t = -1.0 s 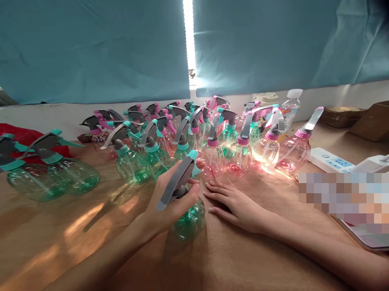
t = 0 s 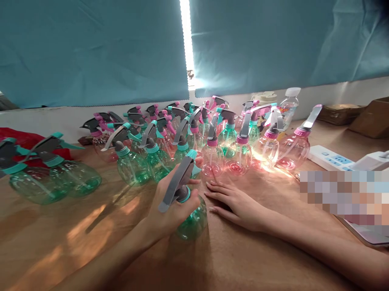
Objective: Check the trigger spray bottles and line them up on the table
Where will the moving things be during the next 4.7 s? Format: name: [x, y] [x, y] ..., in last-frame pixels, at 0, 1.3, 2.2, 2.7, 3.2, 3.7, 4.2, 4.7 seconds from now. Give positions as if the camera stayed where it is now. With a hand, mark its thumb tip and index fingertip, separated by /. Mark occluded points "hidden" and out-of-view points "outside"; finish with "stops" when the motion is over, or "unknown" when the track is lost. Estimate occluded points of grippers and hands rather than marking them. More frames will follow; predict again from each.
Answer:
left hand: [196, 189]/[200, 162] [201, 189]/[203, 166] [199, 189]/[204, 157] [199, 190]/[205, 164] [195, 194]/[199, 187] [199, 191]/[206, 169] [201, 190]/[208, 164] [201, 192]/[207, 161]

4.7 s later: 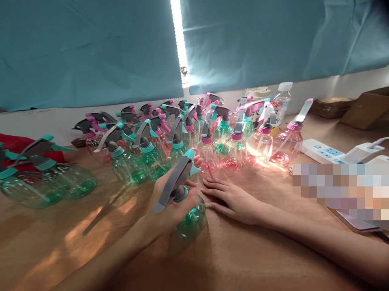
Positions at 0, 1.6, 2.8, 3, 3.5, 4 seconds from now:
left hand: [195, 189]/[202, 159] [195, 186]/[199, 165] [195, 186]/[195, 175] [194, 185]/[197, 186] [197, 182]/[201, 181] [196, 184]/[199, 168]

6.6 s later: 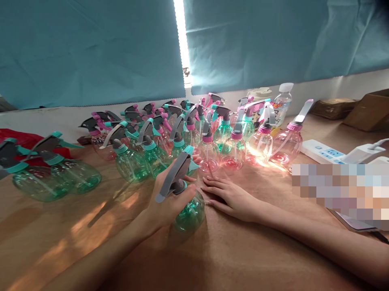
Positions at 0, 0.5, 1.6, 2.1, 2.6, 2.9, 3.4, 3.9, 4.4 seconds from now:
green trigger spray bottle: [185, 195] [186, 195] hidden [186, 197] [85, 194] [91, 183] [94, 175] [99, 165] [99, 165]
green trigger spray bottle: [129, 156] [129, 156] [129, 156] [129, 156] [129, 156] [129, 156] [131, 162] [133, 161] [127, 178]
right hand: [208, 204]/[200, 189] [208, 204]/[200, 188] [208, 204]/[200, 188] [208, 206]/[199, 194] [160, 197]/[159, 189] [119, 178]/[127, 158] [111, 170]/[132, 148] [112, 165]/[129, 157] [111, 187]/[123, 175]

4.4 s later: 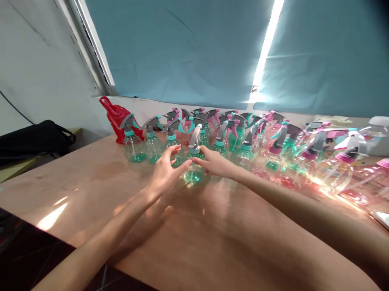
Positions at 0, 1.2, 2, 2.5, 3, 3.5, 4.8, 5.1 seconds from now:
green trigger spray bottle: [194, 158] [266, 191] [256, 184] [257, 183] [255, 182] stops
left hand: [191, 160]/[182, 147] [289, 178]/[291, 165] [272, 174]/[278, 161] [271, 174]/[277, 169] [272, 173]/[275, 168] [273, 171]/[279, 160] [273, 170]/[277, 162] [273, 170]/[277, 164]
right hand: [190, 160]/[194, 155] [264, 191]/[254, 188] [261, 195]/[250, 190] stops

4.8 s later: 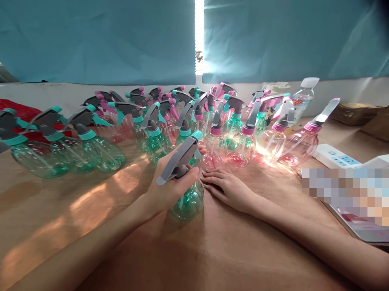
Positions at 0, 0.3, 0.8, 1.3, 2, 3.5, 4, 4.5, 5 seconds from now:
left hand: [197, 167]/[204, 155] [197, 167]/[204, 158] [199, 167]/[208, 153] [195, 170]/[200, 163] [197, 167]/[208, 151] [200, 170]/[203, 148] [199, 168]/[199, 160] [198, 167]/[198, 161] [201, 169]/[211, 143]

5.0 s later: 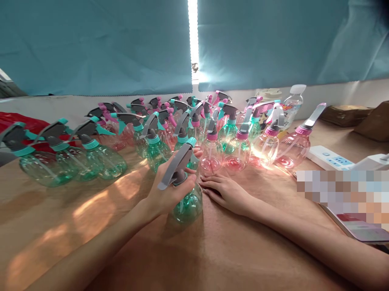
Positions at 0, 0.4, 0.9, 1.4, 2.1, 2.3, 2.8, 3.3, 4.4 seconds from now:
left hand: [198, 174]/[206, 149] [196, 174]/[206, 152] [197, 175]/[208, 152] [195, 174]/[200, 151] [196, 175]/[204, 155] [194, 175]/[201, 160] [194, 176]/[197, 172] [197, 176]/[202, 156] [198, 175]/[201, 158]

